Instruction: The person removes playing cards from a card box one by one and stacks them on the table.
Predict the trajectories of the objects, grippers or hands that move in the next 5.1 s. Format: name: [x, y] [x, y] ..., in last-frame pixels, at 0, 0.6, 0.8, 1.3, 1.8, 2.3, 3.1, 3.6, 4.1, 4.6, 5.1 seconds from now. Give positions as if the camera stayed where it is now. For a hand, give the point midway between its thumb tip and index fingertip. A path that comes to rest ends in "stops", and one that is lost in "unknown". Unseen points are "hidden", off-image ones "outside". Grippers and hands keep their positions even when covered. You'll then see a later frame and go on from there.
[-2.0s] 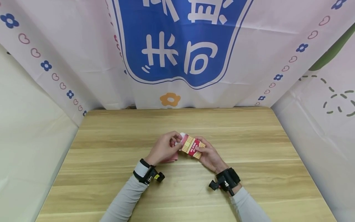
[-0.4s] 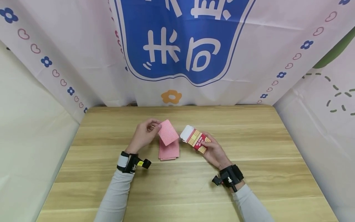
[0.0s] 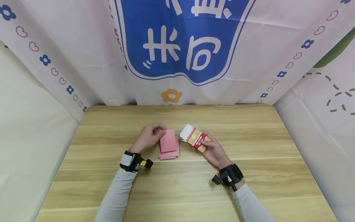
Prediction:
pink-backed playing card: [168, 141] [169, 145] [171, 149] stops
pink-backed playing card: hidden hidden hidden hidden hidden hidden [189, 138] [185, 135] [181, 132] [176, 130] [170, 138]
left hand: [161, 131] [163, 137] [163, 137] [163, 137] [163, 136] [177, 133] [181, 139] [173, 133] [166, 128] [163, 127] [160, 129]

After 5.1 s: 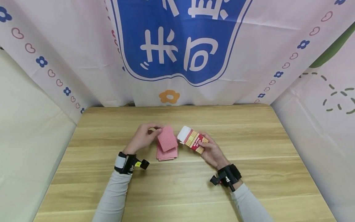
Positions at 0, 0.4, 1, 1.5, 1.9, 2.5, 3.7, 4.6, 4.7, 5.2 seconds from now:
pink-backed playing card: [167, 139] [168, 145] [168, 147] stops
pink-backed playing card: hidden hidden hidden hidden hidden hidden [186, 137] [177, 132] [176, 131] [171, 134]
left hand: [159, 130] [162, 135] [162, 137] [162, 137] [162, 137] [171, 132] [178, 139] [165, 129] [164, 129] [161, 128]

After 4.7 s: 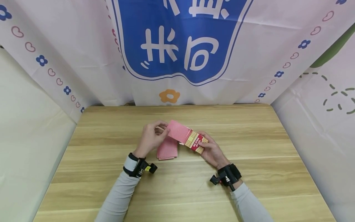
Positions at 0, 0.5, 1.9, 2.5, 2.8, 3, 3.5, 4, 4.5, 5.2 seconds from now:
pink-backed playing card: [177, 131] [173, 135] [168, 147] [173, 150] stops
left hand: [164, 128] [161, 128] [161, 136] [162, 137] [162, 134] [163, 129] [176, 136] [179, 141] [178, 138] [167, 132]

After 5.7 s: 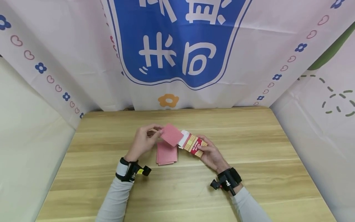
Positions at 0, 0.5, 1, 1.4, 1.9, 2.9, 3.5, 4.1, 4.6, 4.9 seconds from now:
pink-backed playing card: [171, 135] [165, 145] [170, 151] [168, 149] [166, 156] stops
pink-backed playing card: hidden hidden hidden hidden hidden hidden [185, 143] [181, 140] [173, 135] [168, 135]
left hand: [159, 130] [157, 134] [161, 141] [161, 140] [161, 141] [177, 143] [179, 145] [173, 140] [162, 132] [158, 129]

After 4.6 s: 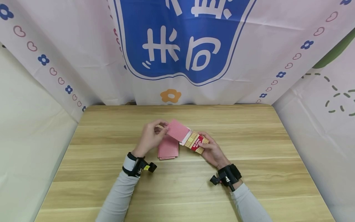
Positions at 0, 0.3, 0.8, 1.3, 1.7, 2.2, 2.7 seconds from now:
pink-backed playing card: [177, 131] [172, 131] [168, 141] [168, 145] [167, 146] [161, 145] [161, 145]
left hand: [164, 128] [160, 124] [161, 131] [163, 134] [164, 135] [170, 131] unknown

